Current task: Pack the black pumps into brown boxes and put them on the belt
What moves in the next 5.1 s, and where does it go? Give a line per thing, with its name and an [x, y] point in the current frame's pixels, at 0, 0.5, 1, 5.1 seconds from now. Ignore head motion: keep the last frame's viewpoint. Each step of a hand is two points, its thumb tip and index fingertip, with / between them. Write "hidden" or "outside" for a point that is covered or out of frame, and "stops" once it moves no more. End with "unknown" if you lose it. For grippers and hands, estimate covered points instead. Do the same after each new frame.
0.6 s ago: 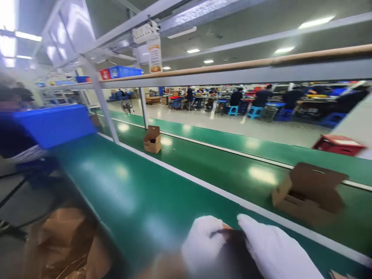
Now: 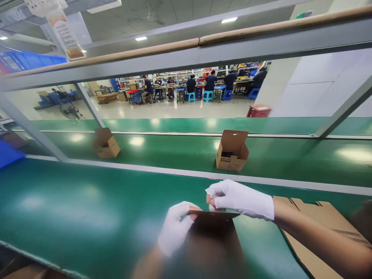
brown cardboard box: [212, 242] [203, 217] [226, 246] [200, 190]
left hand: [197, 213]/[202, 216] [192, 195]/[195, 196] [216, 216]/[220, 222] unknown
right hand: [214, 203]/[213, 206] [274, 153]/[268, 152] [244, 225]/[238, 226] unknown

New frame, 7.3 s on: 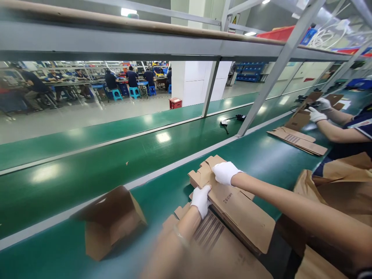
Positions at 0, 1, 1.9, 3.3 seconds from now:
bunch of flat brown box blanks: [232, 201] [224, 192] [196, 210] [226, 200]
left hand: [211, 186]/[208, 181] [199, 183]/[197, 179] [158, 218]/[160, 205] unknown
right hand: [218, 176]/[217, 176] [247, 152]/[246, 155] [214, 195]/[203, 176] [248, 176]/[255, 173]

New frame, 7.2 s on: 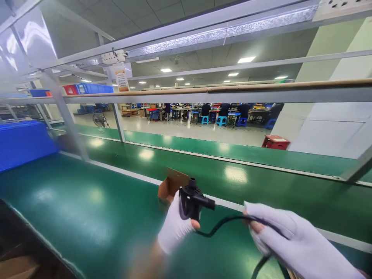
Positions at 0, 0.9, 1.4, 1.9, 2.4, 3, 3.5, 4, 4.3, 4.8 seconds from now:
brown cardboard box: [173, 188] [173, 188] [191, 214] [189, 215] [185, 212] [189, 221] [191, 219] [193, 218] [194, 215] [206, 174]
black pump with cord and adapter: [192, 201] [193, 208] [185, 210] [189, 222] [186, 223] [194, 231] [184, 221] [186, 217] [189, 218] [204, 177]
left hand: [203, 225]/[196, 192] [167, 191]/[159, 177] [172, 208]/[175, 204] [171, 210]/[173, 205] [181, 221]/[184, 207] [194, 225]/[194, 223] [191, 248]/[193, 240] [184, 250]/[179, 206] [185, 244]/[181, 204] [204, 188]/[199, 174]
right hand: [246, 225]/[241, 228] [200, 208]/[194, 186] [181, 205]/[184, 206] [176, 223]/[180, 221] outside/[211, 258] [209, 213]/[203, 208] [197, 228]/[194, 223] [209, 236]/[198, 228] [195, 226]/[192, 219] [308, 246]/[299, 239]

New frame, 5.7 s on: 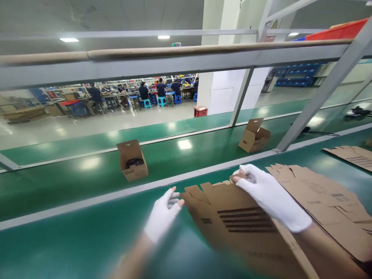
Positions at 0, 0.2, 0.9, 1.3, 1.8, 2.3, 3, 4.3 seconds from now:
brown cardboard box: [241, 225] [200, 236] [171, 273] outside outside outside outside [150, 242]
left hand: [178, 197]/[173, 186] [165, 192]/[162, 185] [147, 239]/[152, 221] outside/[154, 253] outside outside/[157, 263] outside/[154, 264] [127, 230]/[135, 225]
right hand: [233, 175]/[239, 180] [215, 214]/[215, 205] outside/[175, 261] outside [186, 250]/[175, 242] [187, 277]/[169, 278] outside [146, 213]/[143, 207]

